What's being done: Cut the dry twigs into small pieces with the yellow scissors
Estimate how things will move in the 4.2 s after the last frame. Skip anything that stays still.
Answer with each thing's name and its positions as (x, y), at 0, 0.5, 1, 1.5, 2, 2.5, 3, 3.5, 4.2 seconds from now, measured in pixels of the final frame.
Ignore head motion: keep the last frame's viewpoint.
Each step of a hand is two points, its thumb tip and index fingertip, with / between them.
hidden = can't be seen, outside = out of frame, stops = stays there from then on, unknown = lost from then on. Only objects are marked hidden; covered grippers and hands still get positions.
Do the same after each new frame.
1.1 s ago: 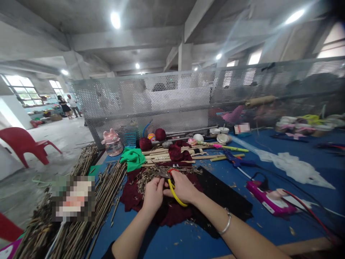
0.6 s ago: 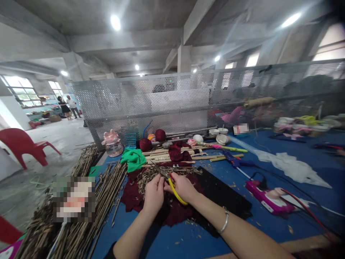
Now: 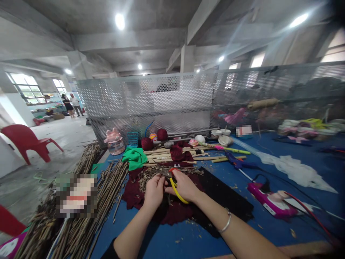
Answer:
left hand: (165, 176)/(167, 182) (164, 176)/(168, 180) (164, 175)/(166, 179) (162, 175)/(164, 180) (162, 175)/(165, 180) (162, 173)/(165, 181) (160, 173)/(160, 171) (164, 175)/(164, 175) (163, 174)/(160, 173)

